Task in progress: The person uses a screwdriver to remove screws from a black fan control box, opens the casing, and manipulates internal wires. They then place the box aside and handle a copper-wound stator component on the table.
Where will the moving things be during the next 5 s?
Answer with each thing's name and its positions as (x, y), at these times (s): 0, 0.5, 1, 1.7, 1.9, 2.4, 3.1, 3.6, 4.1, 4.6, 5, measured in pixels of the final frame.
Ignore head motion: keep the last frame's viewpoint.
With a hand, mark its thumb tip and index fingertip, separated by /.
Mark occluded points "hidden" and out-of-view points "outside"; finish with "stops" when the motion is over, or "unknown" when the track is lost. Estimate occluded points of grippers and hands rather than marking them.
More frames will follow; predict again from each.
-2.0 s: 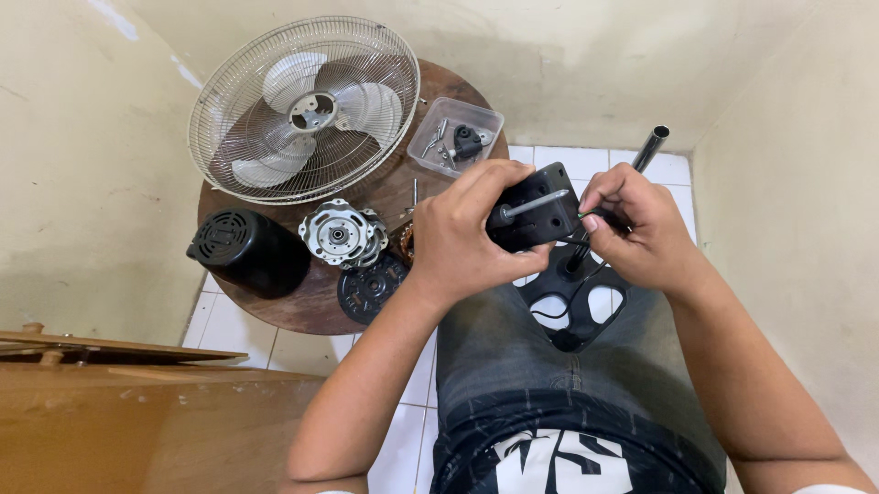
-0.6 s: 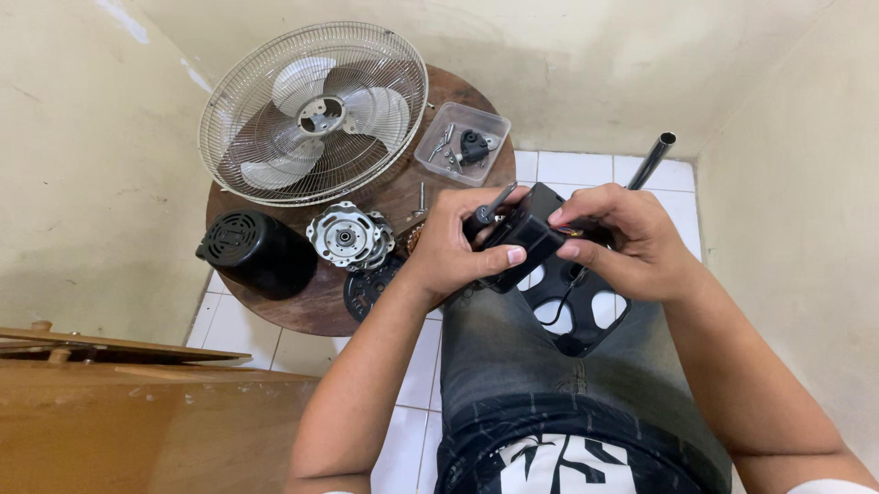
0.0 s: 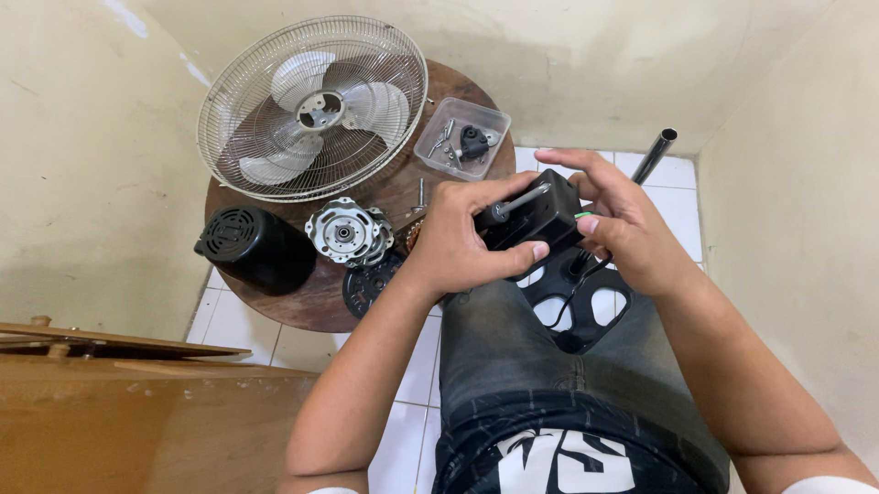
black fan control box: (536, 217) (538, 191) (544, 174) (549, 182) (547, 185) (546, 205) (541, 217) (544, 208) (536, 209) (526, 200) (517, 202)
black-handled screwdriver: (499, 211) (494, 195) (510, 224) (501, 228) (493, 222) (517, 241) (520, 259) (521, 269) (531, 288) (521, 278) (503, 261)
left hand: (538, 252)/(532, 179) (557, 214)/(518, 147) (536, 206)/(531, 153) (543, 216)/(534, 160) (531, 217)/(528, 154) (544, 228)/(555, 162) (555, 248)/(553, 199) (558, 248)/(566, 192) (558, 255)/(563, 216) (550, 241)/(556, 210) (540, 242)/(538, 193)
right hand: (587, 230)/(548, 160) (597, 179)/(560, 160) (598, 175)/(568, 158) (570, 215)/(593, 130) (561, 213)/(577, 146) (546, 226)/(560, 163) (558, 229)/(569, 200) (574, 234)/(583, 217) (574, 234)/(589, 231) (560, 241)/(580, 187) (544, 246)/(547, 166)

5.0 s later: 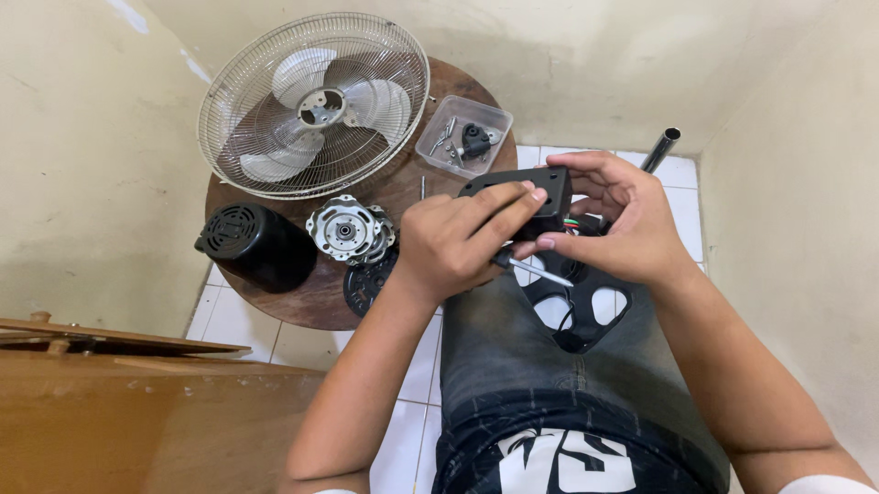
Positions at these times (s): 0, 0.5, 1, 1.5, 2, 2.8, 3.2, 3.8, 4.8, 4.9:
black fan control box: (522, 200) (511, 195) (516, 196) (526, 197) (513, 171) (543, 216) (533, 224) (534, 230) (526, 223) (528, 212)
black-handled screwdriver: (507, 259) (453, 244) (461, 237) (477, 240) (492, 254) (506, 230) (487, 215) (478, 212) (477, 202) (475, 203)
left hand: (544, 241)/(544, 191) (501, 245)/(459, 164) (513, 241)/(472, 176) (497, 223)/(490, 183) (494, 221)/(493, 189) (542, 228)/(522, 185) (534, 227)/(520, 193) (508, 202)/(511, 193) (503, 198)/(506, 189) (504, 199)/(504, 187)
right hand: (548, 245)/(552, 163) (547, 213)/(532, 153) (530, 234)/(526, 172) (537, 225)/(533, 164) (565, 211)/(539, 203) (564, 230)/(548, 199) (555, 231)/(538, 207) (556, 210)/(547, 187) (539, 220)/(533, 179) (542, 211)/(541, 169)

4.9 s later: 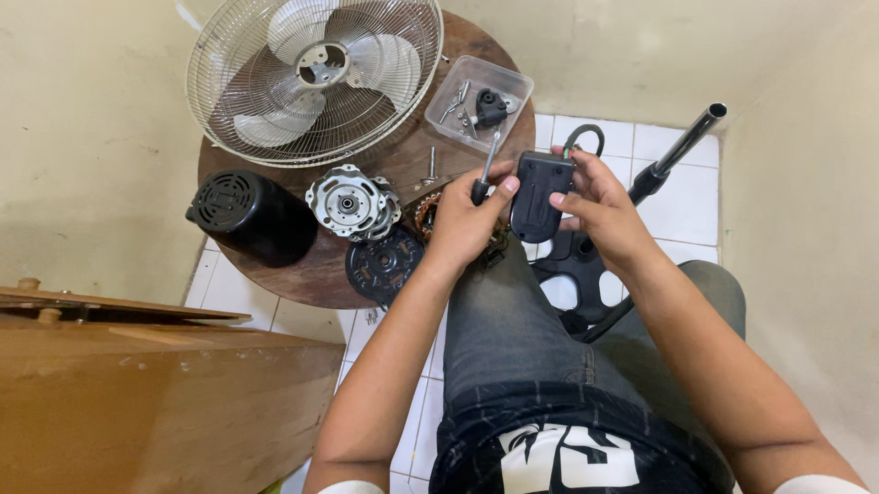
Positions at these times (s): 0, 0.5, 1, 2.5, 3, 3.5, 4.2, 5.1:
black fan control box: (540, 196) (544, 154) (534, 152) (555, 155) (576, 153) (590, 162) stops
black-handled screwdriver: (482, 184) (458, 175) (457, 148) (477, 147) (498, 180) (524, 227) (502, 220) (524, 216)
left hand: (514, 182)/(515, 167) (484, 172)/(477, 160) (473, 148)/(460, 147) (475, 152)/(481, 139) (521, 181)/(516, 169) (537, 218)/(548, 197) (522, 218)/(522, 195) (523, 239)/(523, 222)
right hand: (555, 196)/(557, 149) (557, 151)/(563, 123) (542, 147)/(552, 134) (566, 149)/(574, 121) (590, 154)/(607, 116) (607, 163)/(618, 132) (617, 167)/(626, 133) (607, 166)/(637, 126)

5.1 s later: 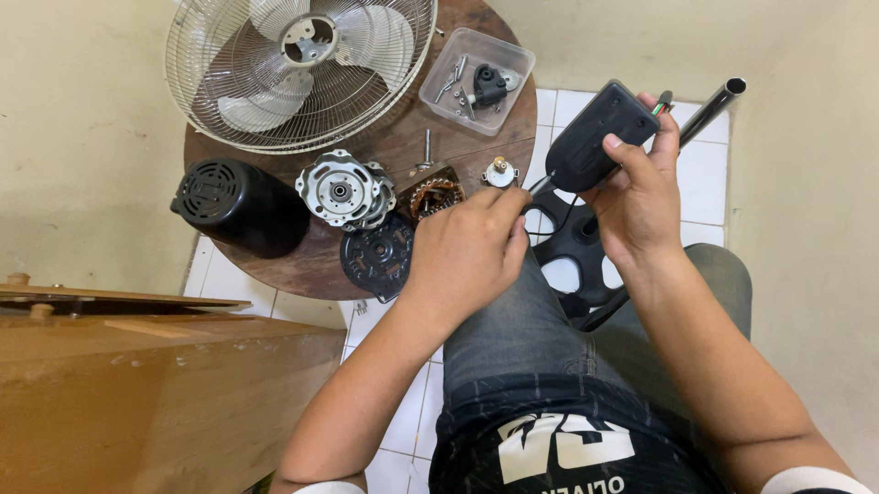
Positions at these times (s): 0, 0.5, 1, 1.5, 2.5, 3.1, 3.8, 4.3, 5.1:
black fan control box: (600, 137) (589, 140) (584, 142) (593, 130) (629, 116) (645, 112) (645, 109) stops
black-handled screwdriver: (522, 199) (518, 204) (513, 203) (516, 186) (550, 176) (565, 174) (565, 173) (564, 170) (554, 170)
left hand: (521, 223)/(521, 205) (521, 220)/(517, 207) (515, 204)/(506, 200) (528, 200)/(514, 188) (559, 188)/(528, 195) (573, 199)/(555, 188) (576, 202)/(563, 180) (569, 198)/(556, 177) (556, 184)/(536, 177)
right hand: (612, 142)/(644, 99) (595, 151)/(634, 100) (586, 152)/(628, 100) (595, 142)/(644, 95) (642, 125)/(689, 80) (668, 119)/(702, 78) (663, 121)/(709, 74) (665, 119)/(714, 71) (666, 121)/(719, 70)

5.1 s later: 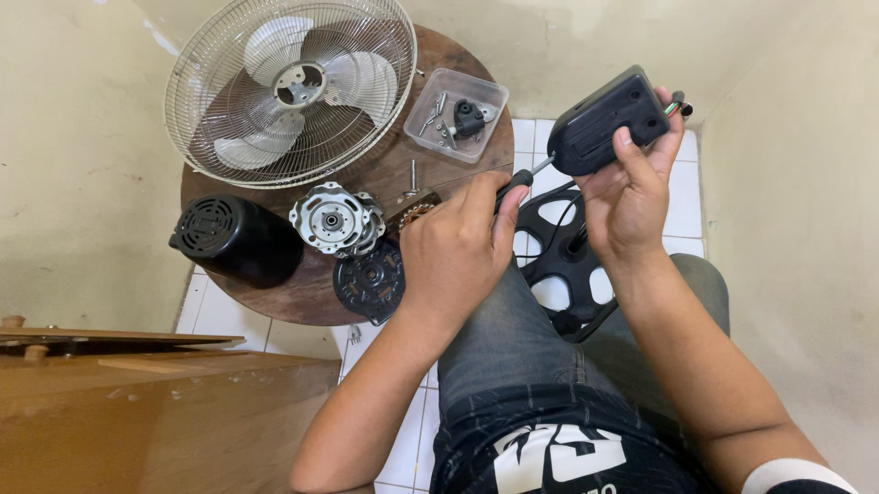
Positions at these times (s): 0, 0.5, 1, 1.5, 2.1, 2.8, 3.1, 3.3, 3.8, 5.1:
black fan control box: (607, 122) (604, 121) (613, 117) (611, 119) (609, 119) (609, 119) (607, 121) (608, 121) (606, 124) (582, 151)
black-handled screwdriver: (521, 180) (520, 178) (520, 178) (529, 171) (525, 177) (526, 176) (523, 175) (531, 173) (525, 178) (515, 215)
left hand: (523, 192)/(505, 187) (526, 194)/(506, 187) (514, 187)/(499, 188) (525, 204)/(528, 181) (527, 197)/(518, 190) (529, 197)/(519, 189) (522, 193)/(506, 170) (529, 203)/(518, 178) (515, 202)/(513, 154) (533, 215)/(521, 197)
right hand: (621, 135)/(663, 89) (617, 135)/(663, 87) (621, 135)/(679, 88) (627, 133)/(671, 89) (626, 135)/(670, 90) (623, 135)/(672, 85) (613, 134)/(667, 90) (616, 135)/(669, 94) (615, 138)/(666, 93) (590, 155)/(631, 109)

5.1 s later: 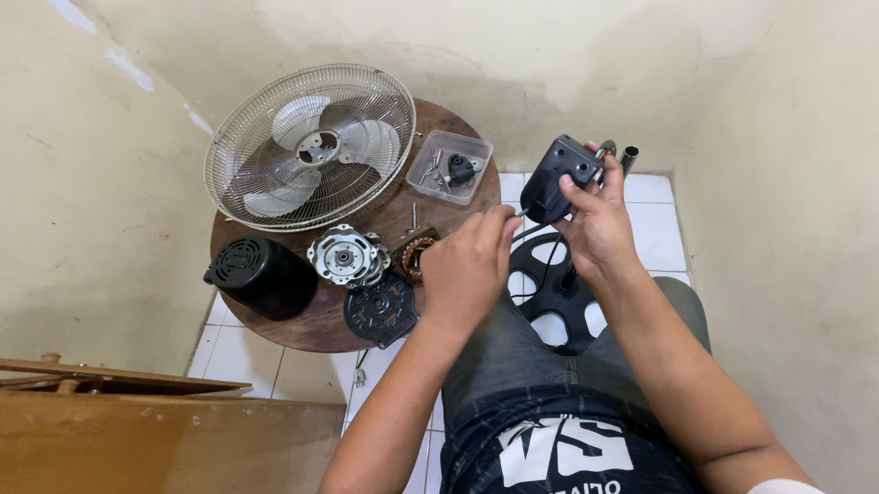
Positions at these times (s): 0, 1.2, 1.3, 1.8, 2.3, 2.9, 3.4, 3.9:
left hand: (520, 222)/(510, 208) (519, 222)/(496, 211) (509, 216)/(494, 217) (506, 220)/(495, 210) (501, 217)/(495, 205) (496, 234)/(491, 184) (495, 237)/(487, 199) (498, 223)/(495, 202)

